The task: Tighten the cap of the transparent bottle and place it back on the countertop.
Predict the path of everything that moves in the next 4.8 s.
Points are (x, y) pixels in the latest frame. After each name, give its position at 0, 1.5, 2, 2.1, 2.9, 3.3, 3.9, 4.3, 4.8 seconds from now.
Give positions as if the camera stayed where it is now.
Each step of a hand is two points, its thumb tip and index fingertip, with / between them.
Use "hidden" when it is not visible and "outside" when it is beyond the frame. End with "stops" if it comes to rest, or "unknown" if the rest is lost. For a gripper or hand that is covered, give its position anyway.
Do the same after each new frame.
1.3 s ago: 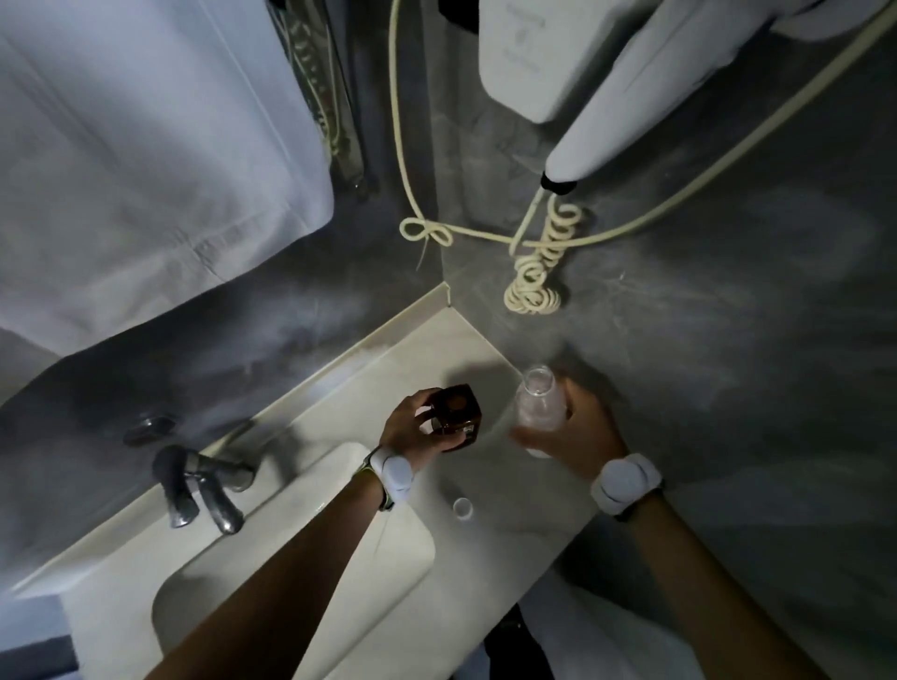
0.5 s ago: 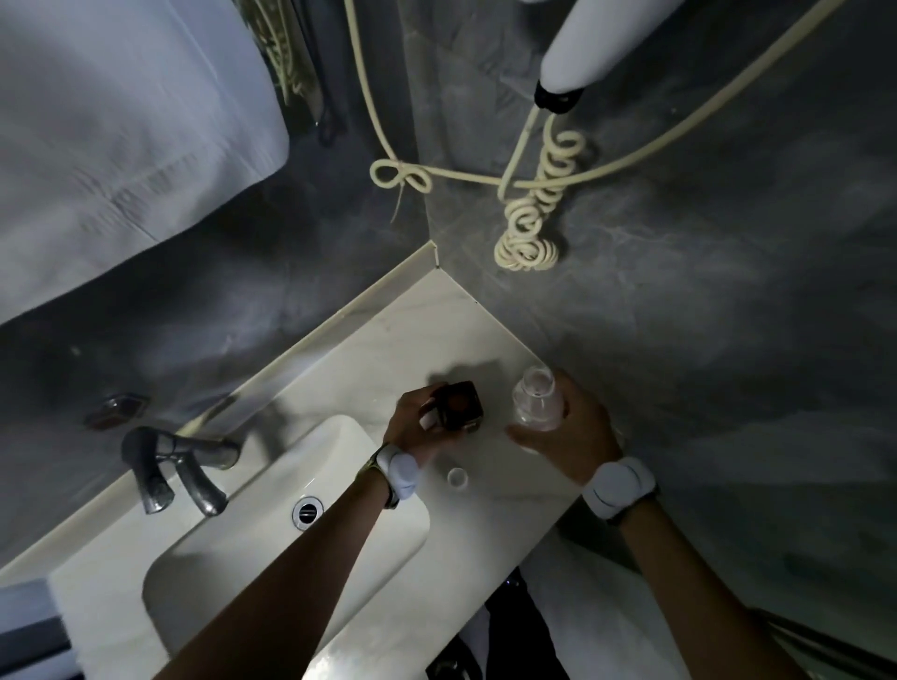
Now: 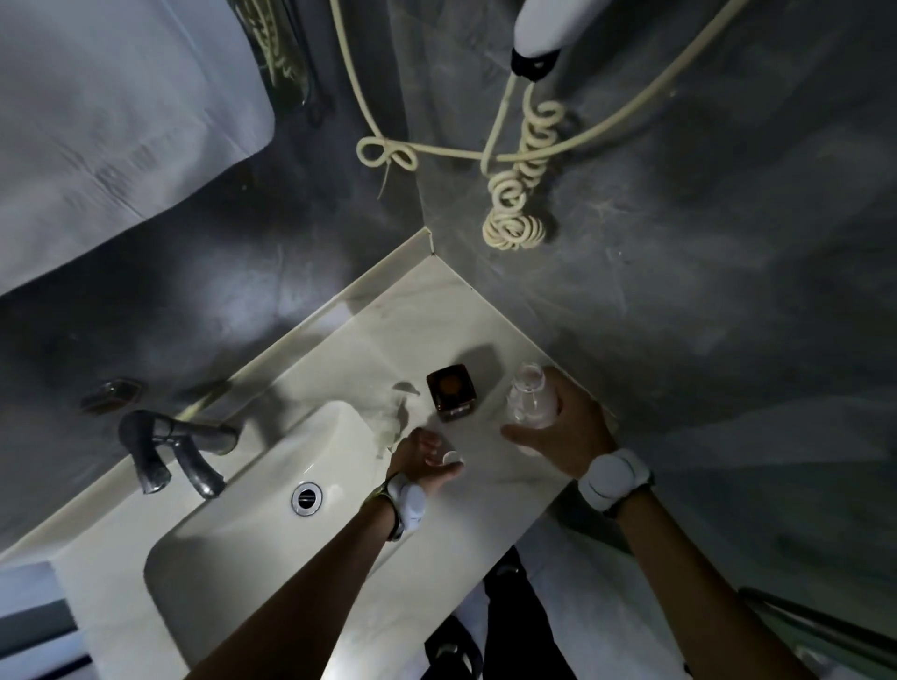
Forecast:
transparent plastic bottle: (530, 402) (461, 418) (399, 423) (385, 424) (234, 436) (192, 513) (151, 535) (125, 611) (124, 554)
small white bottle cap: (451, 460) (375, 418) (209, 417) (179, 410) outside outside outside outside outside
left hand: (460, 471)/(438, 448) (391, 418)/(384, 394) (271, 408)/(241, 364) (243, 408)/(215, 362) outside/(7, 407) outside outside outside outside
right hand: (503, 435)/(519, 389) (424, 459)/(435, 405) unknown

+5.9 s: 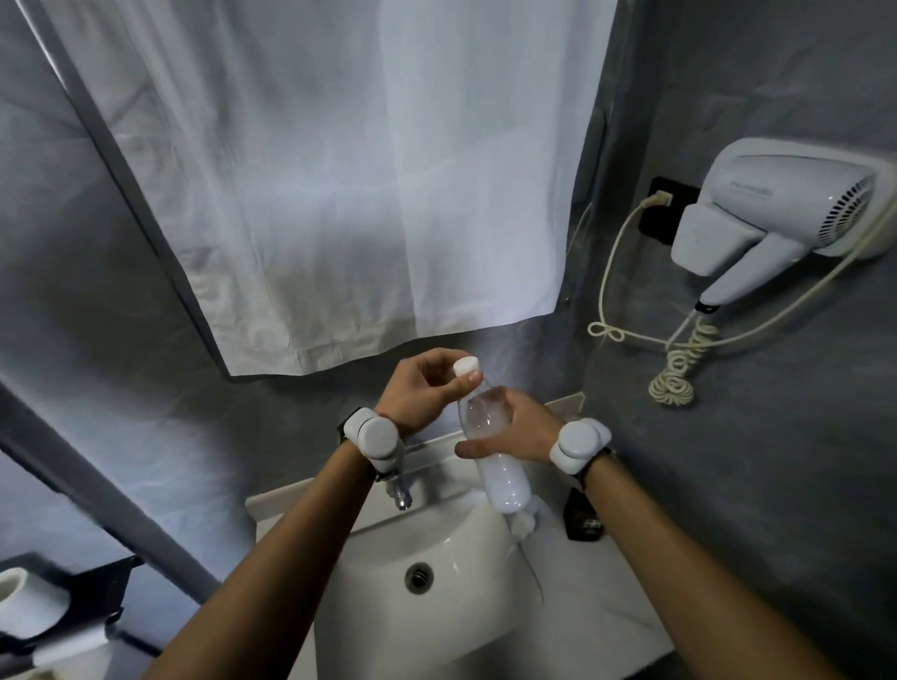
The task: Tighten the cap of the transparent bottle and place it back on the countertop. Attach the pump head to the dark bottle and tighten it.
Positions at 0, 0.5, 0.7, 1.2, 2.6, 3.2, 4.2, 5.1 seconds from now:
transparent plastic bottle: (492, 443) (496, 417) (495, 421) (497, 436) (493, 443) stops
dark square bottle: (583, 517) (583, 517) (583, 517) (583, 517) (583, 517) (586, 526) (570, 500) (495, 452)
small white bottle cap: (465, 366) (497, 362) (500, 370) (498, 392) stops
white pump head with tube: (524, 522) (524, 522) (524, 522) (524, 522) (524, 522) (532, 514) (521, 435) (477, 315)
left hand: (474, 378)/(471, 364) (505, 374)/(501, 358) (505, 383)/(500, 367) (507, 401)/(503, 388) (521, 489)/(503, 476) (546, 524)/(527, 512) (535, 442)/(524, 428) (493, 331)/(474, 314)
right hand: (453, 446)/(466, 400) (533, 423)/(544, 406) (557, 421)/(565, 412) (582, 443)/(587, 438) (599, 514)/(610, 479) (588, 534)/(594, 492) (561, 499)/(573, 471) (479, 453)/(496, 431)

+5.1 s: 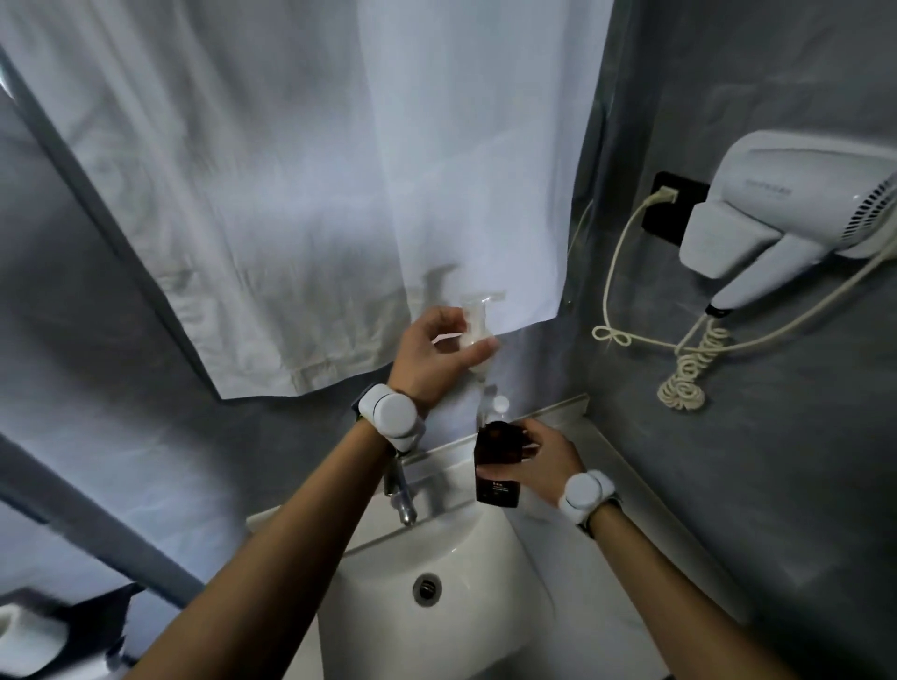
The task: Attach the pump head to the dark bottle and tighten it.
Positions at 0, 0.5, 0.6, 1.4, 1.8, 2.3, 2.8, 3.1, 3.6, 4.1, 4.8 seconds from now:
dark square bottle: (499, 464) (462, 444) (460, 436) (449, 421) (437, 433) (436, 444) (444, 445) (447, 452) (439, 466) (438, 445) (439, 448)
white pump head with tube: (475, 328) (445, 362) (443, 363) (432, 360) (417, 366) (403, 373) (412, 376) (413, 380) (405, 387) (403, 370) (412, 369)
left hand: (492, 346)/(472, 327) (467, 367)/(447, 349) (462, 367)/(445, 355) (439, 350)/(441, 353) (432, 367)/(432, 365) (416, 369)/(422, 374) (428, 378)/(435, 378) (425, 385)/(426, 375) (415, 389)/(433, 384) (426, 371)/(411, 373) (418, 368)/(419, 367)
right hand: (482, 473)/(499, 445) (441, 438)/(461, 409) (435, 433)/(458, 403) (421, 421)/(445, 388) (404, 429)/(434, 398) (400, 442)/(435, 410) (408, 441)/(439, 405) (409, 446)/(438, 411) (406, 465)/(411, 407) (401, 442)/(433, 406) (409, 442)/(426, 403)

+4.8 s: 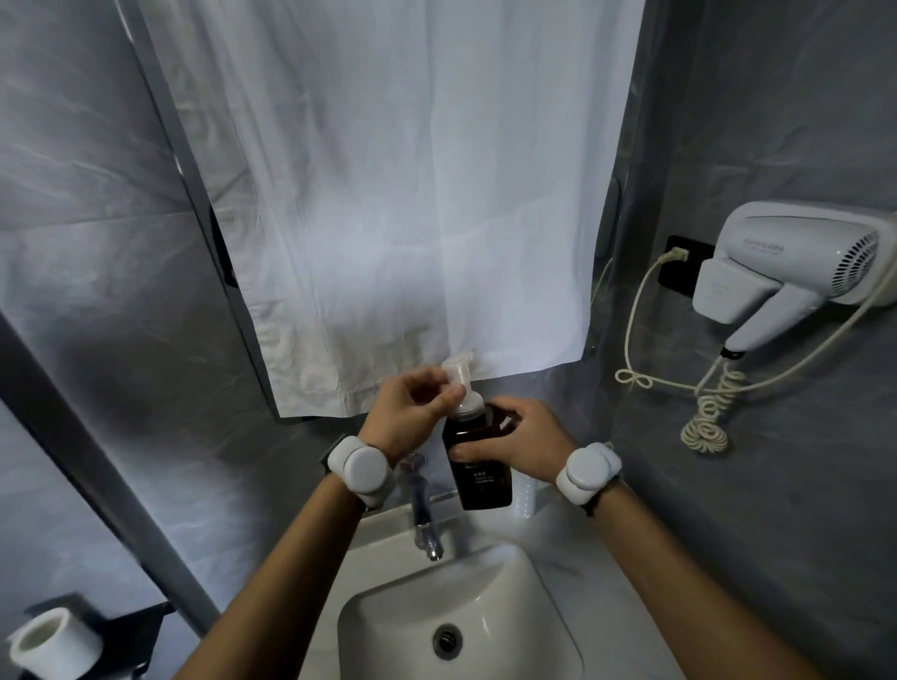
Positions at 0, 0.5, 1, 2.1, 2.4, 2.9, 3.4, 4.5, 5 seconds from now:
dark square bottle: (479, 460) (477, 469) (480, 458) (481, 454) (484, 465) (488, 449) (514, 441) (602, 443) (598, 461)
white pump head with tube: (461, 384) (459, 394) (459, 388) (463, 381) (463, 388) (463, 379) (491, 369) (574, 380) (579, 400)
left hand: (462, 388)/(464, 387) (455, 401)/(470, 394) (461, 400)/(454, 399) (472, 390)/(464, 394) (472, 390)/(476, 397) (481, 381)/(477, 392) (507, 382)/(499, 384) (589, 394)/(583, 383) (583, 406)/(593, 386)
right hand: (454, 452)/(467, 422) (454, 462)/(461, 425) (452, 454)/(469, 423) (453, 444)/(468, 414) (458, 458)/(464, 422) (460, 445)/(469, 410) (483, 437)/(499, 410) (585, 444)/(577, 414) (587, 457)/(571, 429)

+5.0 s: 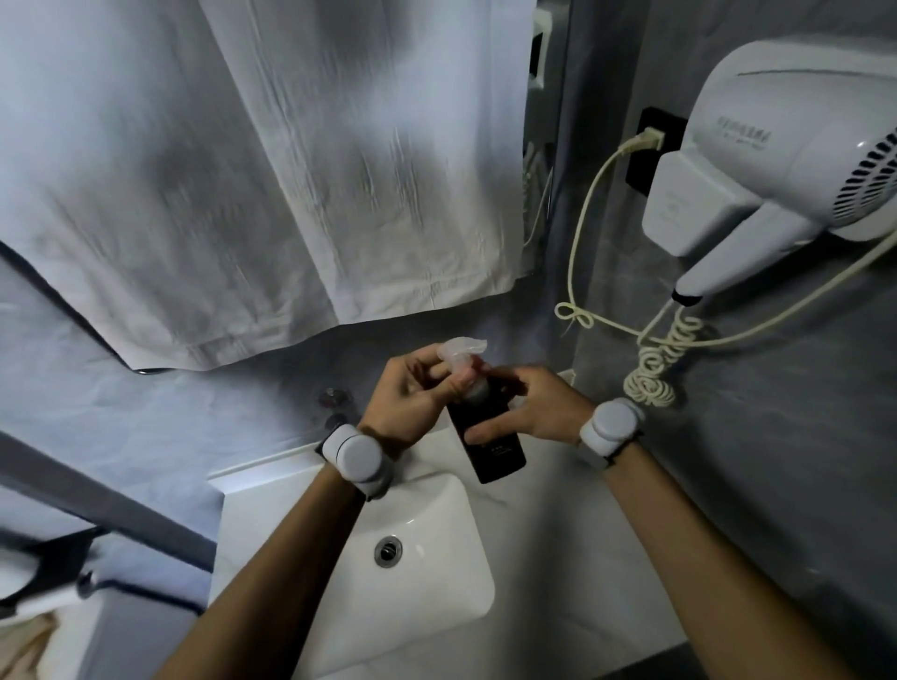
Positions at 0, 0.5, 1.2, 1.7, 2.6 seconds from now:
dark square bottle: (488, 433) (502, 430) (516, 422) (506, 424) (497, 417)
white pump head with tube: (464, 362) (491, 389) (515, 403) (505, 408) (496, 400)
left hand: (469, 369)/(482, 345) (465, 415)/(472, 397) (491, 429)/(501, 409) (486, 444)/(488, 415) (477, 444)/(484, 412)
right hand: (469, 431)/(466, 390) (481, 438)/(494, 396) (509, 439)/(512, 403) (504, 435)/(504, 404) (502, 429)/(498, 403)

